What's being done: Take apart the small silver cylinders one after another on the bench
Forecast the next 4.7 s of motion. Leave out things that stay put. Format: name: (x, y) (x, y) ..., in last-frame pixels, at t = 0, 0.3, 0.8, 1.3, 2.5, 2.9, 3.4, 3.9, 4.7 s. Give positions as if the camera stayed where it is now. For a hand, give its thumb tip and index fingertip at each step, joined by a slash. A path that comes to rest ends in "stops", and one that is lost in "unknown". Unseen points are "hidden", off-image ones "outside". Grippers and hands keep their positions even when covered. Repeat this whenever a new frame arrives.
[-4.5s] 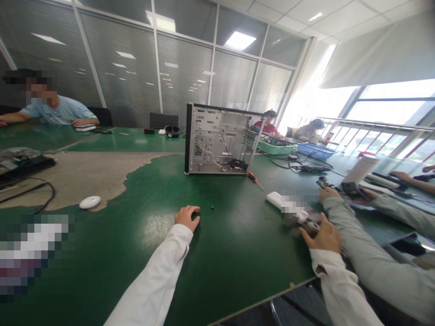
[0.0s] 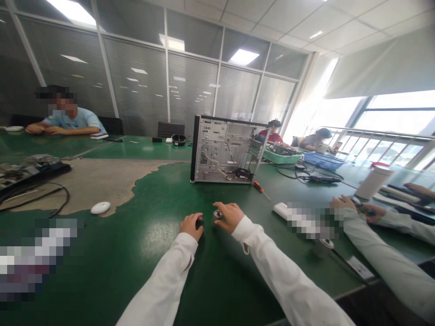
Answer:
small silver cylinder: (217, 216) (201, 213) (200, 214) (199, 216) (199, 212) (202, 212) (204, 215) (214, 221) (218, 216)
left hand: (199, 227)/(202, 216) (193, 224)/(192, 210) (198, 225)/(197, 213) (202, 224)/(198, 217) (202, 216)/(197, 211) (204, 215)/(200, 210) (206, 218)/(203, 212) (215, 228)/(215, 215) (218, 228)/(210, 211)
right hand: (216, 223)/(213, 206) (199, 218)/(201, 203) (207, 225)/(203, 206) (208, 226)/(200, 209) (208, 214)/(206, 218) (207, 214)/(203, 221) (209, 212)/(202, 222) (212, 210)/(207, 216) (222, 203)/(215, 208)

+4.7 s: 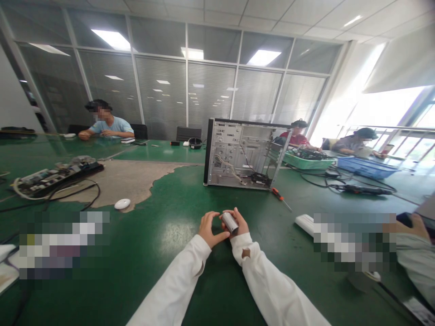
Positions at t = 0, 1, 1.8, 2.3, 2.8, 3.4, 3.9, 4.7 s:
small silver cylinder: (229, 222) (222, 226) (212, 224) (212, 224) (224, 215) (226, 216) (217, 220) (217, 216)
left hand: (228, 235)/(220, 216) (223, 225)/(216, 217) (210, 218)/(215, 213) (209, 217)/(215, 212) (209, 214)/(218, 212) (212, 215)/(216, 212) (221, 226)/(216, 217) (219, 225)/(214, 214)
right hand: (234, 209)/(226, 213) (226, 213)/(219, 216) (217, 222)/(219, 214) (217, 221)/(220, 214) (230, 211)/(226, 215) (230, 211)/(227, 213) (222, 216)/(225, 211) (228, 221)/(221, 209)

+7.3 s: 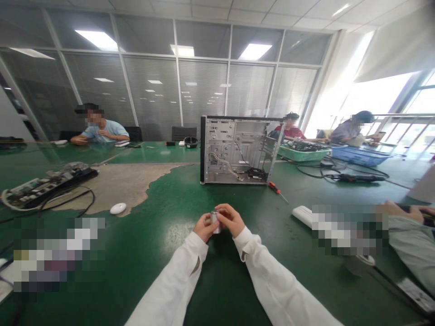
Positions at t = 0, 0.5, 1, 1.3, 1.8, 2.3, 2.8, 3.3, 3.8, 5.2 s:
left hand: (219, 222)/(214, 216) (216, 227)/(210, 215) (212, 222)/(210, 213) (211, 219)/(209, 213) (213, 219)/(211, 212) (217, 226)/(213, 218) (216, 228)/(214, 216) (217, 228)/(212, 217) (219, 229)/(216, 219) (205, 228)/(206, 215)
right hand: (218, 216)/(217, 210) (215, 227)/(213, 212) (212, 226)/(216, 205) (213, 222)/(216, 206) (214, 219)/(216, 209) (216, 217)/(216, 212) (217, 215)/(215, 213) (220, 213)/(218, 211) (217, 217)/(216, 216) (237, 219)/(232, 212)

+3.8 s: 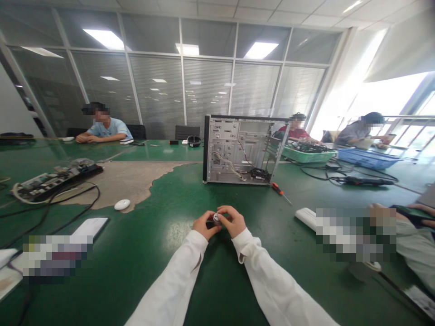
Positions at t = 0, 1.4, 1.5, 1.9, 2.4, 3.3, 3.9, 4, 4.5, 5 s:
small silver cylinder: (216, 219) (210, 217) (210, 217) (210, 217) (221, 223) (327, 239) stops
left hand: (220, 228)/(218, 218) (207, 227)/(208, 213) (206, 226)/(208, 214) (203, 226)/(209, 213) (207, 228)/(216, 219) (214, 228)/(219, 220) stops
right hand: (219, 216)/(218, 215) (238, 219)/(234, 212) (238, 219)/(234, 212) (238, 219)/(234, 212) (222, 231)/(219, 213) (287, 224)/(289, 208) (232, 219)/(225, 220) (245, 214)/(240, 212) (326, 220)/(326, 217) (332, 230)/(329, 226)

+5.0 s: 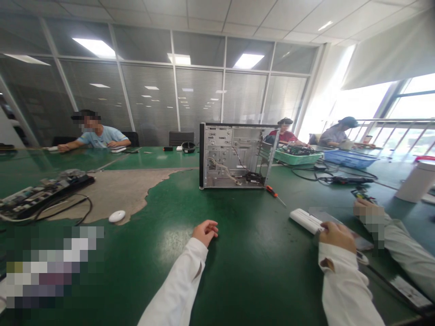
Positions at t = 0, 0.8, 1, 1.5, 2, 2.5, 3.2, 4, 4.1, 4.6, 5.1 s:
small silver cylinder: (360, 259) (360, 259) (360, 259) (311, 247) (270, 237) (237, 228) (219, 223) (221, 221) stops
left hand: (212, 233)/(217, 226) (213, 233)/(217, 226) (213, 233)/(217, 226) (213, 233)/(217, 226) (213, 233)/(217, 225) (212, 233)/(216, 224) (203, 230)/(207, 218) stops
right hand: (325, 229)/(322, 225) (323, 229)/(322, 225) (325, 230)/(325, 225) (332, 233)/(337, 223) unknown

